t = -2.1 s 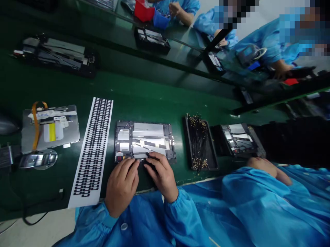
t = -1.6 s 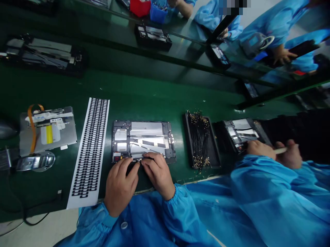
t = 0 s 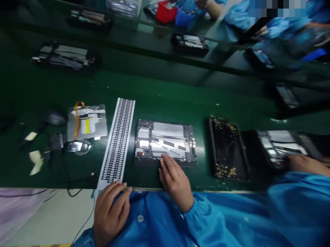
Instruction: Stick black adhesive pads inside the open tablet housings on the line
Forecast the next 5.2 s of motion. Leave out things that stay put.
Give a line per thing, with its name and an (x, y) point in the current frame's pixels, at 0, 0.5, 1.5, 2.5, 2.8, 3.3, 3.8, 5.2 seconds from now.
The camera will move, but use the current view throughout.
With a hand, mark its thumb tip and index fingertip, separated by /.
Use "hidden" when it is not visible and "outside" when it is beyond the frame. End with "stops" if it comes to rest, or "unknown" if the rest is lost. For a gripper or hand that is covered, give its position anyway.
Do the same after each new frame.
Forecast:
open black tablet housing: (165, 143) (165, 143) (161, 139) (152, 141) stops
left hand: (124, 195)/(131, 189) (101, 193)/(106, 180) (172, 166)/(177, 156) (162, 169)/(168, 158) (169, 169)/(174, 161) (168, 169)/(175, 162) (168, 169)/(174, 165) (157, 170)/(164, 163)
right hand: (161, 170)/(158, 159) (108, 191)/(108, 189) (194, 161)/(192, 161) (175, 166)/(173, 163) (179, 167)/(178, 162) (180, 166)/(178, 163) (180, 166)/(178, 164) (177, 173)/(176, 161)

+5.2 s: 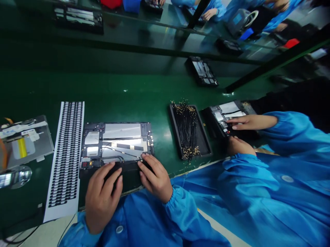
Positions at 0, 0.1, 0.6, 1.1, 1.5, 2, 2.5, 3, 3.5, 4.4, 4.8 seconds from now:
open black tablet housing: (118, 145) (118, 145) (118, 145) (118, 145) (118, 145) (118, 145) (118, 145) (118, 145) (122, 144) (97, 70) (84, 69)
open black tablet housing: (229, 117) (229, 117) (229, 117) (229, 117) (229, 117) (229, 117) (229, 117) (229, 117) (229, 117) (229, 117) (156, 105)
left hand: (119, 179)/(123, 169) (112, 183)/(115, 174) (89, 189)/(88, 178) (89, 188)/(87, 178) (109, 183)/(111, 175) (113, 184)/(115, 175) (133, 177)/(139, 165) (111, 176)/(110, 164) (82, 171)/(79, 159) unknown
right hand: (142, 174)/(137, 163) (140, 174)/(135, 164) (143, 175)/(139, 165) (140, 175)/(135, 165) (140, 173)/(135, 164) (144, 175)/(142, 165) (152, 173)/(150, 163) (142, 167)/(142, 162) (146, 162)/(154, 148) (109, 52)/(109, 55) (160, 71)/(163, 70)

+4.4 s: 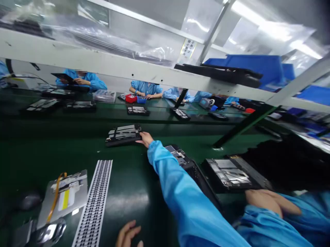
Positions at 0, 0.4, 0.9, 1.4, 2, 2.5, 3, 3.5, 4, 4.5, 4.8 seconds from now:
open black tablet housing: (124, 134) (116, 134) stops
open black tablet housing: (178, 158) (168, 159) (154, 182) (146, 200) stops
white sheet of black adhesive pads: (95, 204) (95, 204) (95, 204) (94, 220) (105, 207) (105, 209) (107, 207) stops
right hand: (139, 131)/(138, 132) (166, 137)/(167, 136) (167, 158)/(165, 160) outside outside outside (147, 227)/(145, 226) (146, 226)/(144, 226) (152, 226)/(148, 222) stops

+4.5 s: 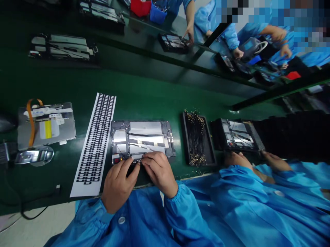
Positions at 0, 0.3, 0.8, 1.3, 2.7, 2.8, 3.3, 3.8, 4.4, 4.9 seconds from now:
left hand: (135, 172)/(139, 165) (135, 171)/(139, 163) (135, 173)/(141, 163) (72, 200)/(74, 184) (154, 168)/(158, 161) (154, 169)/(159, 163) (154, 169)/(158, 162) (155, 169)/(159, 162) (153, 169)/(160, 163) (157, 168)/(161, 160)
right hand: (144, 164)/(140, 162) (145, 166)/(140, 161) (144, 171)/(140, 162) (86, 192)/(88, 194) (168, 167)/(165, 165) (165, 164)/(162, 163) (162, 163)/(160, 161) (167, 165)/(165, 160) (167, 164)/(163, 161) (165, 169)/(163, 160)

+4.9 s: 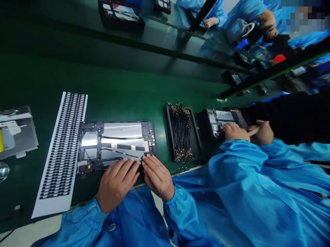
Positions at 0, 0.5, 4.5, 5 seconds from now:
open black tablet housing: hidden hidden (208, 59) (163, 54)
left hand: (136, 173)/(139, 163) (120, 176)/(116, 159) unknown
right hand: (146, 172)/(141, 163) (151, 170)/(157, 153) (65, 114)/(71, 100) (168, 60)/(169, 61)

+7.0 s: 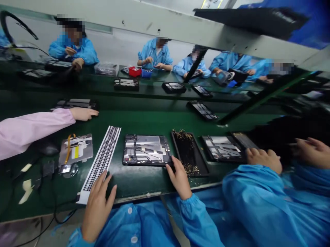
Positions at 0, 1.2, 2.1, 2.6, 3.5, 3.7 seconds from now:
left hand: (115, 186)/(112, 173) (92, 207)/(90, 196) (94, 202)/(92, 182) (133, 173)/(136, 166) (137, 175)/(141, 167) (137, 175)/(141, 167)
right hand: (167, 165)/(170, 155) (128, 197)/(124, 193) (101, 196)/(102, 195) (145, 169)/(142, 168) stops

